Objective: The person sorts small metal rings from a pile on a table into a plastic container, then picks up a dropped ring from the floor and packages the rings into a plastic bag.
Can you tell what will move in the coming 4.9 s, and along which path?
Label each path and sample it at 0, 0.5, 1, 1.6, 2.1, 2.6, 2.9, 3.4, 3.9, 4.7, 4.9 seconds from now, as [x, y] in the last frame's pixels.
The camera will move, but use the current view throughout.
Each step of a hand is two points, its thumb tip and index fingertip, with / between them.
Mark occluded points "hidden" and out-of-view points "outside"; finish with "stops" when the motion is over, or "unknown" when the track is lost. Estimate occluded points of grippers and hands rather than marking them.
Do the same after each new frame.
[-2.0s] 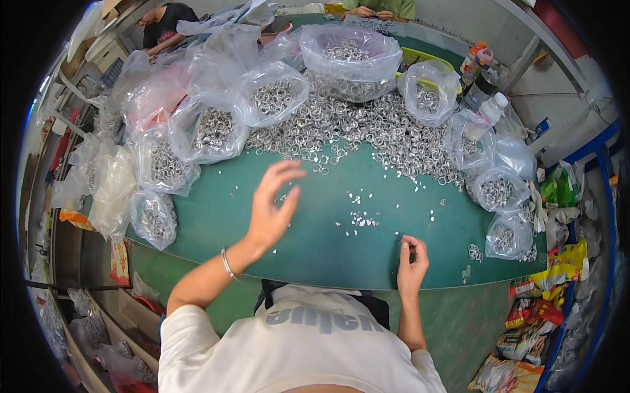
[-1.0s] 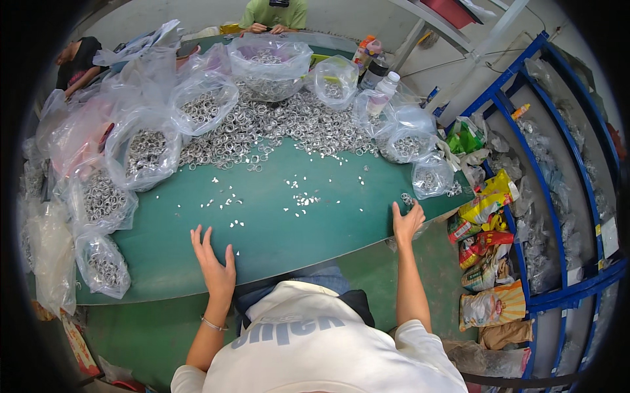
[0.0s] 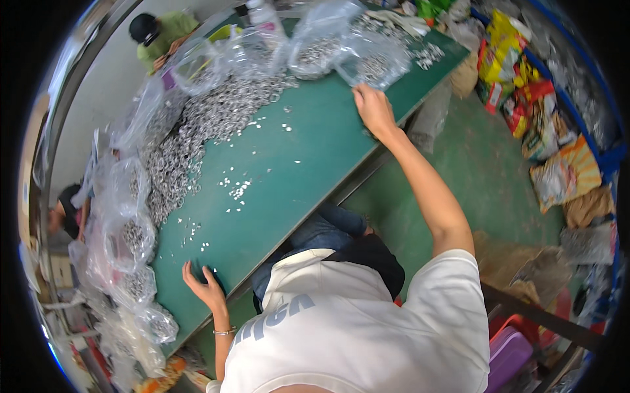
handful of metal rings: [403, 134] [438, 162] [409, 201] [422, 156] [395, 102] [384, 69] hidden hidden hidden hidden hidden
left hand: [203, 268]/[188, 261] [248, 208]/[239, 191] [329, 170]/[324, 143] [344, 180]/[328, 144] [359, 188]/[341, 153] [353, 190]/[336, 160] [350, 190]/[337, 163] [346, 197]/[339, 171] [345, 197]/[338, 172] [344, 195]/[336, 169] [329, 177]/[320, 156]
right hand: [355, 91]/[356, 89] [438, 148]/[429, 147] [407, 191]/[399, 188] [430, 148]/[420, 154] [410, 100]/[396, 92] [408, 64]/[388, 72] [390, 64]/[386, 72] [393, 110]/[401, 112] [386, 73]/[381, 82] [425, 83]/[424, 89] [422, 55]/[422, 57]

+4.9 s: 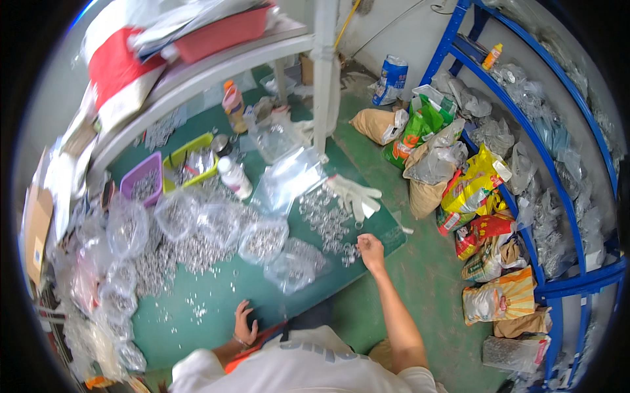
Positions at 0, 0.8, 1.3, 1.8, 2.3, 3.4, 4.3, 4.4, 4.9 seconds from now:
white work glove with red cuff: [353, 195] [344, 184] [338, 201] [355, 224] [355, 239] [251, 275] [195, 287] [200, 297] [217, 285]
clear plastic container: [276, 136] [255, 151] [256, 154] [282, 209] [314, 259] [259, 374] [246, 352] stops
left hand: [255, 321]/[251, 310] [245, 164]/[243, 169] [232, 175]/[233, 181] [237, 261]/[237, 262] [271, 328]/[270, 327] [279, 387]/[275, 386] [263, 367]/[258, 367] [262, 366]/[257, 366] [261, 362]/[256, 362]
right hand: [358, 239]/[358, 239] [353, 193]/[356, 188] [348, 206]/[350, 200] [362, 222]/[360, 220] [365, 241]/[360, 236] [255, 271]/[248, 266] [198, 287]/[190, 285] [201, 299]/[194, 298] [218, 288]/[207, 284]

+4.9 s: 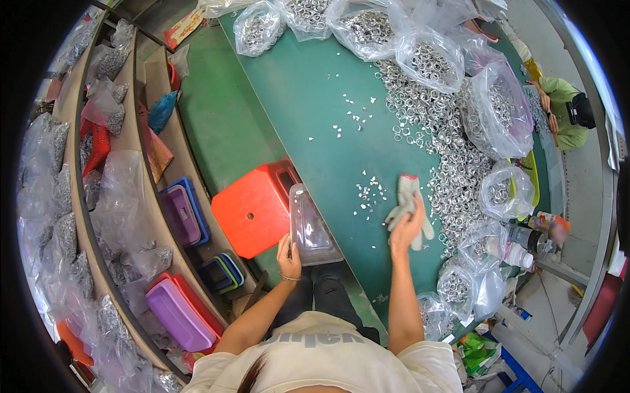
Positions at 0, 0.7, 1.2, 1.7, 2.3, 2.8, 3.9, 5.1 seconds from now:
white work glove with red cuff: [408, 208] [371, 183] [325, 216] [394, 246] [349, 166] [397, 146] [407, 150] [397, 148]
clear plastic container: [312, 228] [312, 227] [313, 226] [313, 225] [311, 223] [311, 219] [305, 213] [303, 212]
right hand: [405, 212]/[410, 195] [373, 189]/[369, 170] [330, 224]/[323, 207] [394, 243]/[399, 233] [359, 162]/[356, 150] [403, 145]/[407, 130] [364, 113]/[366, 109] [403, 162]/[413, 149]

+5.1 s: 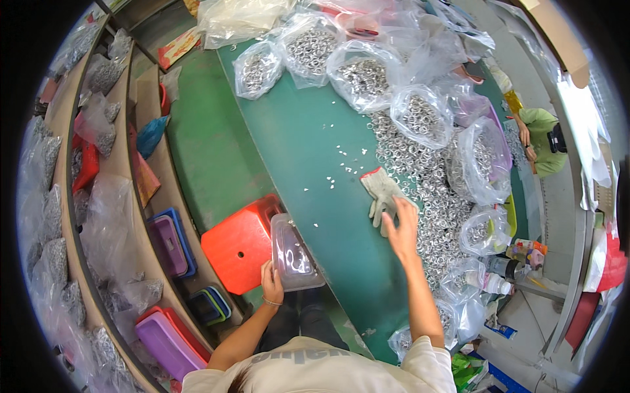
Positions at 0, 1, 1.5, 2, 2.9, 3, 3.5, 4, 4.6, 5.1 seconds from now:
white work glove with red cuff: [385, 195] [343, 180] [333, 187] [292, 230] [321, 211] [308, 232] [379, 224] [352, 264] [366, 270] [362, 282]
clear plastic container: [294, 253] [290, 241] [290, 239] [285, 240] [290, 241] [289, 241] [292, 244] [291, 256] [298, 267] [301, 270]
left hand: [275, 271]/[273, 261] [274, 262]/[271, 252] [274, 259]/[270, 248] [274, 258]/[271, 247] [274, 262]/[271, 251] [274, 262]/[272, 251] [273, 263]/[270, 253] [273, 271]/[270, 261] [278, 276]/[277, 267] [281, 279]/[281, 269]
right hand: [391, 210]/[401, 198] [338, 170]/[337, 160] [325, 183]/[323, 172] [291, 235]/[287, 224] [322, 203]/[325, 190] [307, 227]/[309, 212] [377, 217]/[379, 206] [361, 261]/[367, 250] [368, 269]/[374, 262] [408, 259]/[410, 263]

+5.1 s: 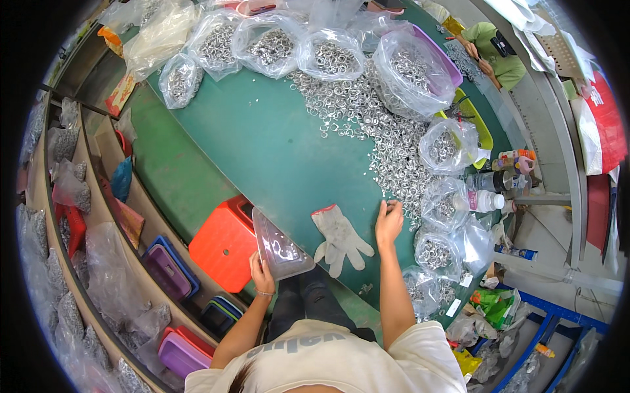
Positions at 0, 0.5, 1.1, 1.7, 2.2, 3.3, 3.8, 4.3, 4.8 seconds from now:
clear plastic container: [280, 247] [282, 248] [282, 248] [282, 247] [281, 247] [278, 247] [270, 246] [256, 257] [247, 255]
left hand: [263, 261]/[260, 252] [264, 262]/[262, 253] [264, 262]/[261, 253] [264, 262]/[262, 253] [263, 263]/[261, 255] [260, 265]/[258, 257] [254, 269]/[250, 260] [244, 284]/[239, 275] [239, 293]/[228, 284]
right hand: [381, 203]/[386, 206] [384, 207]/[387, 205] [365, 211]/[365, 208] [365, 207]/[365, 203] [377, 186]/[378, 178] [373, 185]/[378, 186] [437, 126]/[435, 123] [424, 119]/[432, 105] [292, 247]/[286, 239]

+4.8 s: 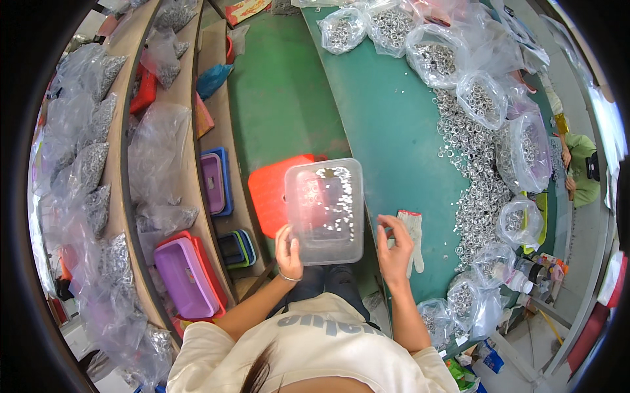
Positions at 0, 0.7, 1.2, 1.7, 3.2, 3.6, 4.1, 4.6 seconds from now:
clear plastic container: [324, 211] [400, 209] [387, 208] [390, 210] [385, 157] stops
left hand: [294, 240]/[289, 226] [362, 227]/[362, 212] [359, 228]/[358, 214] [363, 228]/[360, 214] [388, 174]/[392, 161] [396, 182]/[399, 176] [395, 178]/[395, 174] [390, 175]/[391, 173]
right hand: [382, 228]/[382, 218] [412, 214]/[416, 203] [401, 187]/[406, 179] [401, 187]/[403, 185] [417, 175]/[418, 168] [416, 177]/[417, 171] [410, 185]/[411, 182] [407, 187]/[407, 183]

